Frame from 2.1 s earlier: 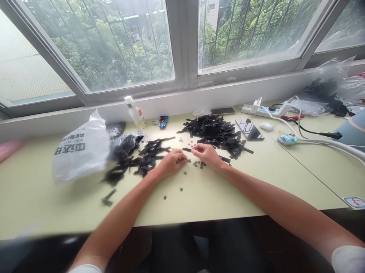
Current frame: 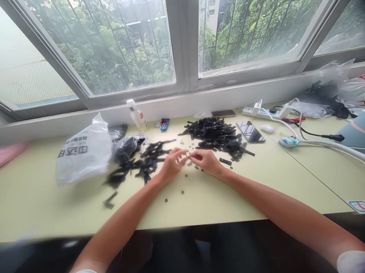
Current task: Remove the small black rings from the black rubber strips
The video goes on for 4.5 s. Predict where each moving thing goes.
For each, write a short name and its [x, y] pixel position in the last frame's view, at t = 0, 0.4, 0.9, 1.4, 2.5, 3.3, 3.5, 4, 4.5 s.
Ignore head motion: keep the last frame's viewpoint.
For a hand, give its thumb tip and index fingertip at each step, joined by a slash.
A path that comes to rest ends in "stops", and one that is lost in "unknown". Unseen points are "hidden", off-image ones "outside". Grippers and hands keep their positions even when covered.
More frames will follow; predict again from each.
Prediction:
black rubber strip: [189, 156] [187, 159] [195, 146] hidden hidden hidden hidden hidden hidden
black rubber strip: hidden hidden hidden [174, 147] [192, 161] [185, 154] [187, 155] [186, 154] [188, 151]
left hand: [187, 158]/[190, 154] [186, 160]/[187, 163] [171, 151]/[173, 147] [175, 148]/[176, 146] [188, 166]/[194, 166] [187, 155]/[186, 154] [188, 157]/[188, 156] [188, 156]/[189, 158] [188, 162]/[192, 160]
right hand: [190, 158]/[189, 160] [190, 160]/[189, 163] [199, 146]/[196, 147] [198, 146]/[195, 141] [194, 149]/[193, 151] [190, 156]/[188, 157] [191, 156]/[189, 157] [191, 156]/[190, 158] [192, 154]/[192, 157]

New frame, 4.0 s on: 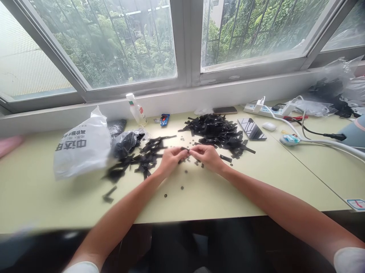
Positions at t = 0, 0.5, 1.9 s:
black rubber strip: [182, 160] [181, 160] [190, 157]
left hand: [188, 152]/[189, 154] [188, 158]/[192, 156] [188, 161]/[192, 163]

